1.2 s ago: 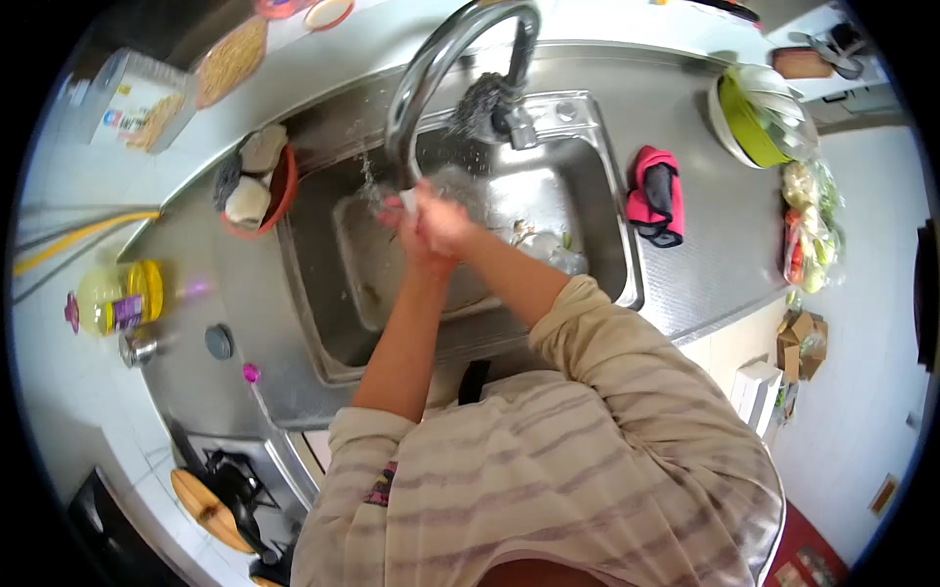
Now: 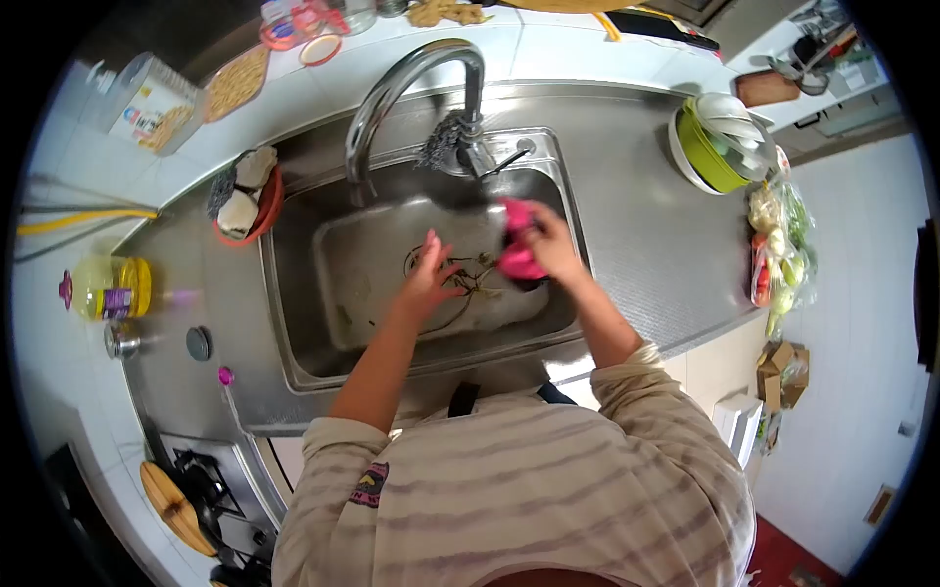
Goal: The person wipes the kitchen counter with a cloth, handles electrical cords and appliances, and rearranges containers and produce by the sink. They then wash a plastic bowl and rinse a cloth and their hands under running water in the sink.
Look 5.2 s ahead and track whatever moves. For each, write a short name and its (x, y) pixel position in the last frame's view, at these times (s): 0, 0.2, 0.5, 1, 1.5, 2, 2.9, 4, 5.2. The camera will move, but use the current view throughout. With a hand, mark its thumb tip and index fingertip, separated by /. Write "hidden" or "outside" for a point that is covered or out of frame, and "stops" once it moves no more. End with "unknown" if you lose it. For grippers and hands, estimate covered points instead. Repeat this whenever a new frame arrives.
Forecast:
pink and grey cloth: (519, 242) (440, 257) (394, 237) (355, 231) (371, 245) (384, 251) (362, 263) (383, 260) (406, 223)
chrome faucet lever handle: (502, 163) (481, 166) (491, 165) stops
left hand: (439, 244)/(442, 243) (417, 232)/(428, 223) (349, 223)/(372, 207) (355, 226)/(370, 227) (357, 232)/(368, 232) (367, 237)/(387, 235) (365, 248)/(381, 239) (372, 243)/(391, 232) (410, 226)/(393, 213)
right hand: (521, 229)/(521, 205) (478, 186)/(480, 163) (477, 202)/(481, 186) (365, 264)/(357, 250) (384, 229)/(391, 227) (388, 217)/(392, 223) (354, 277)/(359, 261) (374, 258)/(382, 239) (416, 211)/(393, 220)

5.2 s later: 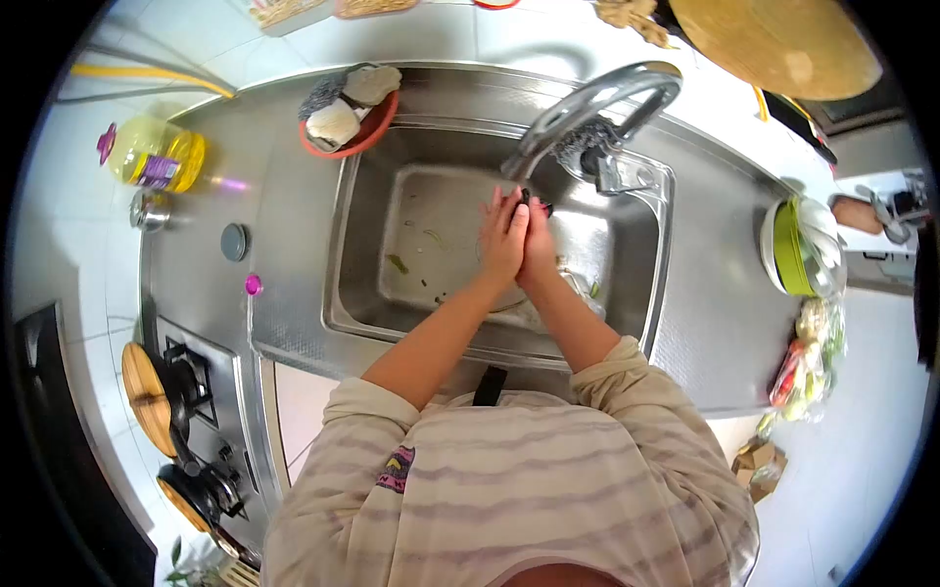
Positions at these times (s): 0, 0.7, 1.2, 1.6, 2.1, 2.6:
pink and grey cloth: (530, 210) (503, 261) (501, 296) (620, 330) (659, 371) (486, 377)
left hand: (519, 209)/(504, 189) (493, 220)/(502, 238) (490, 302)/(492, 287) (595, 325)/(589, 311) (613, 399)/(625, 395) (520, 382)/(511, 355)
right hand: (535, 199)/(507, 197) (502, 234)/(486, 251) (529, 274)/(542, 282) (659, 308)/(651, 313) (663, 384)/(673, 353) (491, 411)/(476, 381)

